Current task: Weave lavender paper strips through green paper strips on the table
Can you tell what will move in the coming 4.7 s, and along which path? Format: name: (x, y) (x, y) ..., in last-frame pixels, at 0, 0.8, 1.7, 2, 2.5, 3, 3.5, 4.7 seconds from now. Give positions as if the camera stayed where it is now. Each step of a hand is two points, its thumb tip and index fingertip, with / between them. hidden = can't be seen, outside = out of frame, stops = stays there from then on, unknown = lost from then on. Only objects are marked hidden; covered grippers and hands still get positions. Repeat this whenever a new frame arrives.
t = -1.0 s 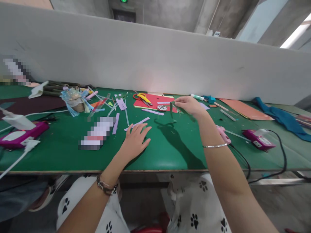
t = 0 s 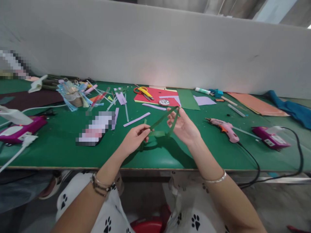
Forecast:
long green paper strip: (168, 116) (162, 119) (154, 135) (155, 135) (157, 137) (158, 138) (161, 133) (162, 131)
left hand: (151, 128)/(152, 131) (150, 129)/(147, 114) (158, 133)/(161, 148) (163, 140)/(163, 145) (161, 137)/(162, 148) (160, 131)/(165, 150) (162, 134)/(166, 144) (155, 135)/(155, 142)
right hand: (178, 108)/(173, 111) (174, 116)/(170, 120) (155, 125)/(156, 131) (156, 125)/(161, 127) (158, 123)/(157, 119) (159, 123)/(166, 128) (164, 120)/(165, 118) (167, 124)/(167, 119)

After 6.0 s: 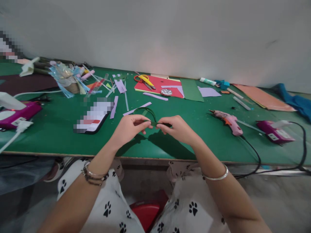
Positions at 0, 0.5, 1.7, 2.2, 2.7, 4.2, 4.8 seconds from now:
long green paper strip: (155, 125) (155, 122) (155, 119) (157, 114) (157, 110) (159, 109) (164, 130)
left hand: (150, 123)/(151, 125) (150, 121)/(151, 122) (145, 116)/(142, 118) (139, 113)/(140, 115) (138, 111)/(139, 113) (138, 112)/(139, 114) (156, 125)/(159, 119)
right hand: (157, 126)/(157, 132) (156, 127)/(156, 129) (163, 124)/(163, 125) (173, 117)/(174, 120) (176, 109)/(180, 116) (180, 107)/(184, 116) (170, 130)/(176, 138)

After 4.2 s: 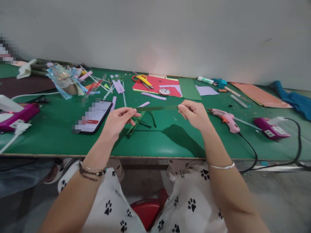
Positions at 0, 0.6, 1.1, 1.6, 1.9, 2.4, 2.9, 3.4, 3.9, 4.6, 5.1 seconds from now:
long green paper strip: (157, 108) (161, 129) (159, 124) (153, 127) (159, 123) (162, 122) (168, 118) (169, 117) (166, 137) (162, 125) (161, 127)
long green paper strip: (149, 112) (149, 112) (149, 112) (149, 112) (149, 112) (149, 112) (149, 112) (149, 112) (149, 112) (149, 112) (140, 107)
left hand: (136, 112)/(137, 114) (154, 123)/(156, 118) (153, 121)/(153, 130) (136, 109)/(139, 102) (159, 122)/(157, 133) (162, 125)/(160, 136) (160, 127)/(157, 137) (158, 127)/(154, 139) (151, 148)/(147, 157) (167, 155)/(167, 137) (167, 153)/(166, 135)
right hand: (177, 106)/(181, 115) (167, 129)/(173, 136) (160, 119)/(163, 128) (163, 115)/(167, 125) (158, 121)/(163, 128) (165, 112)/(172, 126) (176, 103)/(180, 118) (183, 99)/(182, 115) (169, 120)/(176, 127) (164, 113)/(160, 115) (139, 121)/(143, 119)

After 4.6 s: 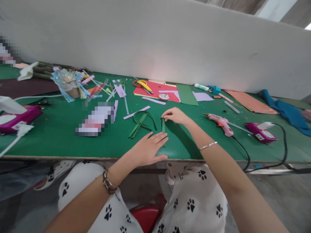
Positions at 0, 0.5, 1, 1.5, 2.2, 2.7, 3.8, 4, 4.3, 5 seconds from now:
long green paper strip: (163, 128) (165, 135) stops
long green paper strip: (146, 112) (143, 111) (147, 109) (147, 120) (141, 128) (149, 149) (166, 123) (168, 121) stops
left hand: (168, 157)/(168, 140) (168, 155)/(167, 138) (166, 152)/(167, 138) (146, 113)/(153, 116) (131, 108)/(142, 102) (156, 122)/(160, 136) (158, 126)/(162, 133) (157, 127)/(166, 133) (158, 129)/(165, 136) (161, 131)/(164, 138)
right hand: (164, 117)/(161, 119) (140, 124)/(144, 122) (149, 114)/(149, 114) (147, 132)/(153, 134) (144, 134)/(149, 138) (155, 126)/(155, 126) (159, 122)/(156, 127) (162, 120)/(158, 125) (161, 122)/(158, 129) (161, 123)/(155, 126)

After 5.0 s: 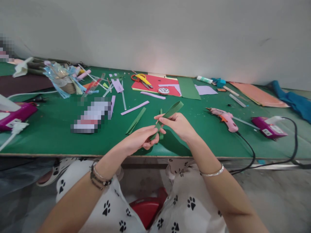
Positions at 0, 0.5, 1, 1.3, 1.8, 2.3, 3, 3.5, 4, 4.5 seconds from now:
long green paper strip: (165, 116) (163, 117) (160, 116) (159, 113) (150, 120) (150, 120) (152, 121) (152, 119) (151, 115) (152, 110)
left hand: (159, 127)/(162, 135) (155, 130)/(158, 136) (148, 125)/(151, 130) (142, 118)/(145, 119) (146, 122)/(149, 124) (150, 122)/(150, 118) (147, 120)/(144, 125) (146, 119)/(142, 123) (136, 112)/(137, 117) (131, 109)/(132, 115)
right hand: (158, 119)/(153, 122) (161, 116)/(161, 123) (169, 109)/(171, 112) (175, 106)/(178, 110) (151, 125)/(150, 122) (153, 122)/(155, 131) (155, 122)/(156, 129) (157, 123)/(158, 128) (165, 118)/(167, 124) (172, 111)/(174, 117)

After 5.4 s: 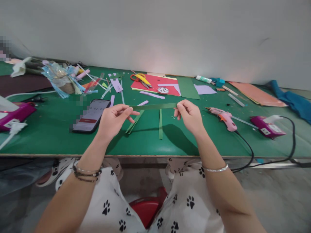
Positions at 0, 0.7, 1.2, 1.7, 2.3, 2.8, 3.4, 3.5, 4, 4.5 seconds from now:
long green paper strip: (155, 107) (150, 113) (153, 110) (154, 121) (158, 122) (158, 121) (161, 122) (161, 122) (165, 117) (160, 130)
left hand: (133, 109)/(134, 113) (137, 112)/(138, 117) (135, 111)/(136, 115) (149, 118)/(146, 107) (153, 124)/(153, 133) (154, 125)/(153, 134) (155, 126)/(153, 137) (155, 127)/(153, 137) (153, 125)/(149, 137) (150, 143)/(139, 155)
right hand: (176, 103)/(177, 111) (163, 115)/(161, 113) (171, 109)/(171, 109) (162, 118)/(160, 120) (161, 116)/(156, 118) (160, 118)/(160, 124) (164, 116)/(167, 132) (165, 116)/(168, 132) (176, 108)/(177, 123) (171, 113)/(173, 121)

